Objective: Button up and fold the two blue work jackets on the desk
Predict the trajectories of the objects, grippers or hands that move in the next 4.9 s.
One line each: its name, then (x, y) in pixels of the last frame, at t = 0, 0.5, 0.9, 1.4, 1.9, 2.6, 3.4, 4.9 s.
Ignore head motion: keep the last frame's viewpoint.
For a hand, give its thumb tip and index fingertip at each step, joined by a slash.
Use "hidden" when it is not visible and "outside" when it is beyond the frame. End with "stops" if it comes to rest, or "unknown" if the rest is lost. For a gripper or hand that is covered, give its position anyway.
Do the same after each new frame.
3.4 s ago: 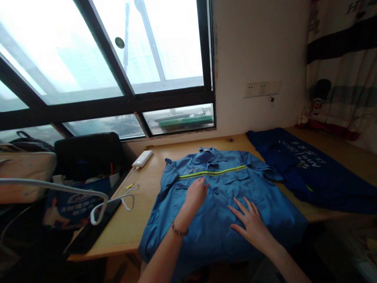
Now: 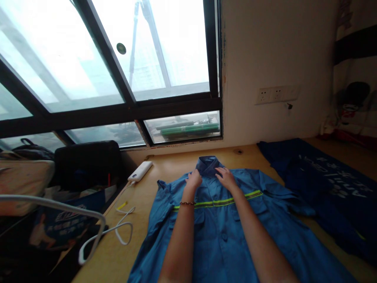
light blue work jacket with neon yellow stripe: (223, 223) (222, 222) (225, 231) (222, 234) (223, 257) (224, 244) (224, 249) (227, 257)
right hand: (217, 174)/(216, 169) (221, 174)/(221, 167) (237, 177)/(235, 174) (283, 200)/(280, 193) (271, 163)/(268, 166) (237, 206)/(239, 193) unknown

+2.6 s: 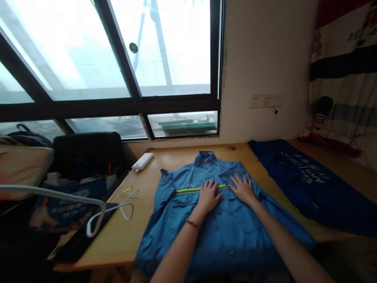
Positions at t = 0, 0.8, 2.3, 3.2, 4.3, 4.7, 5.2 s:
light blue work jacket with neon yellow stripe: (219, 211) (219, 212) (222, 209) (222, 209) (219, 194) (223, 183) (224, 206)
left hand: (221, 193)/(218, 182) (139, 185)/(145, 182) (196, 208)/(192, 194) (198, 194)/(195, 183) (182, 158)/(182, 157) (182, 134)/(178, 132) (172, 225)/(172, 221)

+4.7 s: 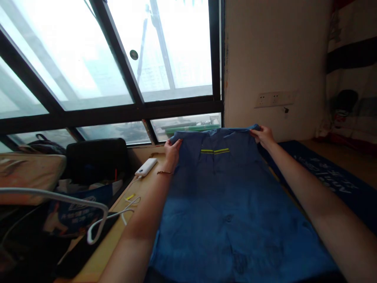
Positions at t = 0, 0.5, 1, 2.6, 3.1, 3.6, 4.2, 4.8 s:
light blue work jacket with neon yellow stripe: (224, 200) (226, 228) (229, 243) (234, 259) outside (346, 180) (323, 193) (323, 193)
left hand: (181, 140)/(177, 138) (169, 243)/(170, 238) (156, 244)/(156, 242) (155, 248)/(151, 242) (239, 162)/(246, 156) (261, 142)/(257, 143) (213, 186)/(215, 180) (221, 189)/(223, 189)
right hand: (251, 131)/(253, 128) (295, 239)/(285, 226) (307, 239)/(306, 240) unknown

